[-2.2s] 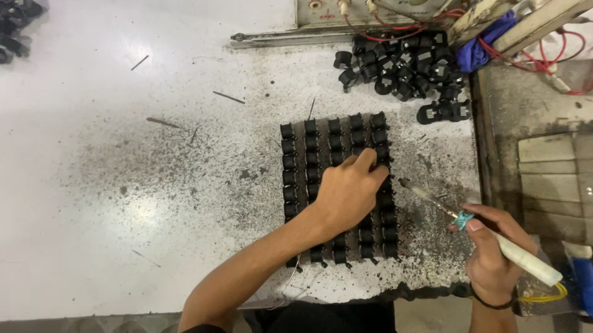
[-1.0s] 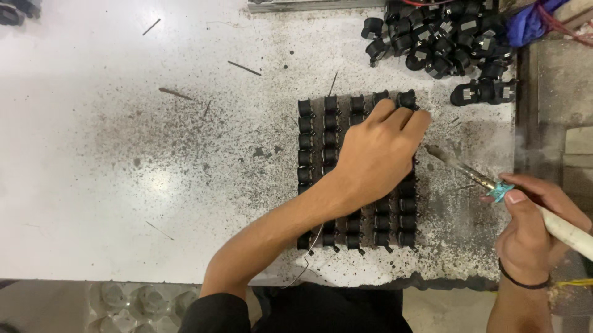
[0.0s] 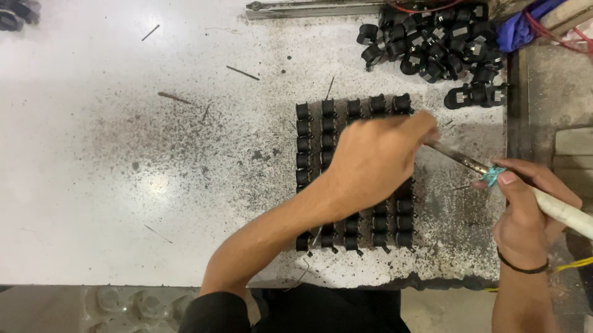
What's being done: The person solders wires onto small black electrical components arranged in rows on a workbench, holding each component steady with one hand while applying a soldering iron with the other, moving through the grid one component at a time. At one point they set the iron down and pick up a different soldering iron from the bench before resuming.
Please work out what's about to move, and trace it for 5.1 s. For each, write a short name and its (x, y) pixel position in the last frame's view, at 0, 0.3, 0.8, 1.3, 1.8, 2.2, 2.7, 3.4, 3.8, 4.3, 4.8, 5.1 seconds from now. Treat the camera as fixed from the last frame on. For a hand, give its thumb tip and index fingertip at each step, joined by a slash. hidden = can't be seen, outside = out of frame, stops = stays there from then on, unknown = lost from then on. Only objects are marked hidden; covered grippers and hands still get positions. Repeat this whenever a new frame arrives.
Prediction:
soldering iron with white handle and teal collar: (509, 183) (503, 174) (491, 163) (509, 154) (503, 147) (500, 136) (483, 150) (467, 138) (478, 170) (472, 144) (471, 142) (492, 149)
thin silver solder wire: (318, 235) (319, 222) (325, 220) (315, 236) (326, 219) (331, 211) (311, 217) (316, 224) (311, 229) (316, 223) (317, 217) (315, 216)
left hand: (405, 140)/(419, 138) (391, 135)/(400, 128) (398, 141)/(407, 132) (397, 105)/(418, 84) (400, 124)/(407, 117) (400, 122)/(406, 112) (369, 118)/(379, 107) (378, 124)/(388, 112) (366, 138)/(377, 125) (374, 126)/(379, 118) (377, 118)/(377, 116) (373, 122)/(376, 112)
right hand: (506, 165)/(497, 161) (502, 165)/(495, 159) (477, 150)/(480, 140) (505, 143)/(495, 138) (498, 137)/(492, 131) (490, 130)/(488, 124) (479, 141)/(472, 133) (454, 131)/(453, 118) (472, 160)/(467, 151) (463, 136)/(459, 127) (460, 135)/(458, 125) (479, 139)/(477, 130)

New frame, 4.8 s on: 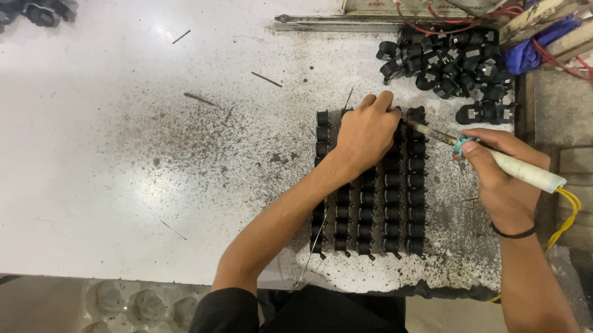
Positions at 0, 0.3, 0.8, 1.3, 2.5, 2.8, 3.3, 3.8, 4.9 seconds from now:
soldering iron with white handle and teal collar: (478, 152) (498, 159) (486, 179) (467, 166) (471, 185) (501, 196) (475, 214) (481, 204) (468, 209)
thin silver solder wire: (324, 217) (324, 216) (319, 233) (314, 238) (318, 241) (313, 249) (306, 257) (307, 260) (306, 253)
left hand: (388, 126)/(388, 123) (384, 128)/(389, 119) (380, 143)/(386, 141) (381, 145)/(390, 139) (383, 160)/(392, 152) (380, 155)/(383, 149) (377, 173)/(386, 167) (382, 171)/(390, 161) (378, 175)/(385, 166)
right hand: (468, 144)/(466, 135) (485, 149)/(484, 141) (481, 168)/(477, 159) (450, 155)/(454, 146) (458, 173)/(458, 166) (502, 189)/(494, 177) (467, 204)/(467, 197) (470, 197)/(474, 185) (456, 200)/(462, 189)

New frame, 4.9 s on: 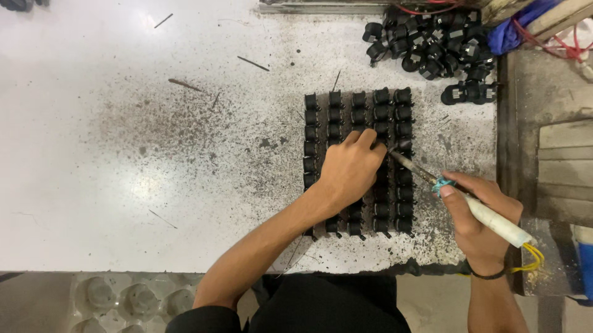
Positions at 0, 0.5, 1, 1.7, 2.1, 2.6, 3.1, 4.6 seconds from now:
soldering iron with white handle and teal collar: (456, 196) (465, 211) (457, 212) (464, 232) (460, 236) (479, 232) (464, 265) (463, 290)
thin silver solder wire: (297, 246) (295, 251) (289, 258) hidden hidden hidden hidden hidden
left hand: (367, 166)/(374, 156) (363, 161)/(371, 151) (370, 183)/(377, 173) (355, 193)/(368, 175) (367, 196)/(374, 189) (371, 193)/(380, 180) (367, 216)/(375, 202) (369, 235)/(376, 217)
right hand: (444, 187)/(450, 176) (459, 202)/(459, 187) (448, 202)/(452, 188) (458, 221)/(455, 210) (450, 223)/(453, 214) (467, 219)/(465, 212) (456, 254)/(457, 244) (456, 276)/(455, 266)

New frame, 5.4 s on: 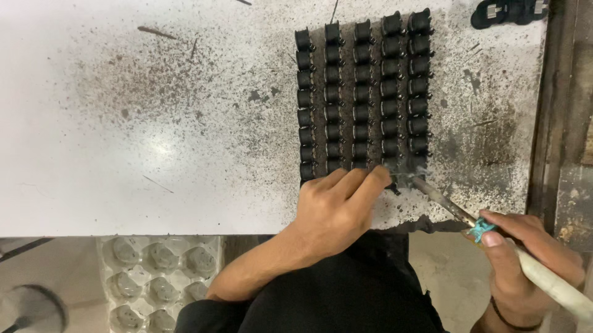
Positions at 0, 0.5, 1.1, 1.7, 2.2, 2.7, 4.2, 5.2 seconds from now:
soldering iron with white handle and teal collar: (497, 242) (480, 271) (491, 267) (460, 275) (450, 266) (493, 247) (466, 238) (456, 233)
left hand: (362, 187)/(378, 174) (379, 210)/(388, 194) (373, 201)/(390, 186) (356, 217)/(368, 200) (364, 217)/(373, 197) (360, 208)/(364, 188) (365, 194)/(370, 179) (372, 183)/(376, 166)
right hand: (481, 224)/(486, 212) (469, 261)/(475, 247) (480, 256)/(483, 238) (451, 265)/(456, 246) (432, 255)/(441, 236) (493, 238)/(485, 221) (453, 240)/(462, 219) (438, 217)/(455, 207)

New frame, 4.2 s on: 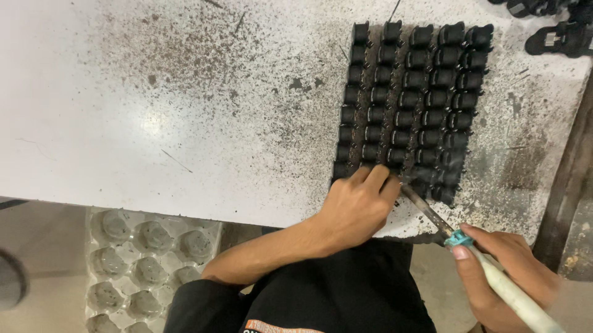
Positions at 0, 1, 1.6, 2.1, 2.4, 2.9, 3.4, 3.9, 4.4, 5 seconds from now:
soldering iron with white handle and teal collar: (473, 253) (469, 247) (497, 232) (497, 233) (491, 226) (480, 218) (506, 204) (499, 223) (491, 222) (492, 222)
left hand: (382, 198)/(390, 184) (390, 188)/(397, 172) (376, 174)/(395, 161) (388, 168)/(398, 157) (393, 168)/(398, 159) (394, 167)/(407, 154) (407, 130)/(422, 110) (394, 162)/(399, 154) (386, 156)/(401, 137) (389, 156)/(393, 148)
right hand: (460, 253)/(470, 235) (454, 230)/(468, 223) (497, 224)/(495, 211) (494, 224)/(493, 216) (484, 214)/(488, 205) (468, 202)/(481, 193) (508, 198)/(502, 184) (492, 208)/(496, 200) (483, 210)/(489, 200) (483, 210)/(490, 200)

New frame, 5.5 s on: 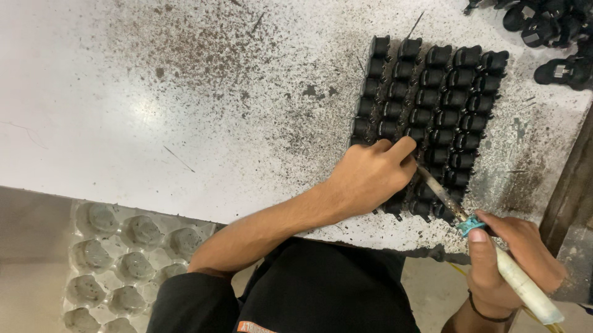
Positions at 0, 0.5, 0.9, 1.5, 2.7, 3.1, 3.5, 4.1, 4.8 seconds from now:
soldering iron with white handle and teal collar: (485, 240) (486, 240) (486, 237) (503, 228) (489, 241) (491, 241) (488, 237) (478, 236) (473, 238)
left hand: (392, 172)/(398, 164) (393, 173)/(399, 164) (393, 168)/(400, 158) (404, 158)/(406, 150) (392, 171)/(404, 158) (395, 177)/(402, 167) (397, 170)/(407, 160) (397, 164)/(407, 157) (398, 172)/(406, 165)
right hand: (476, 231)/(483, 217) (479, 225)/(486, 216) (481, 225)/(487, 217) (501, 216)/(503, 210) (484, 230)/(488, 216) (486, 231)/(491, 218) (482, 226)/(487, 215) (476, 225)/(475, 212) (466, 226)/(472, 217)

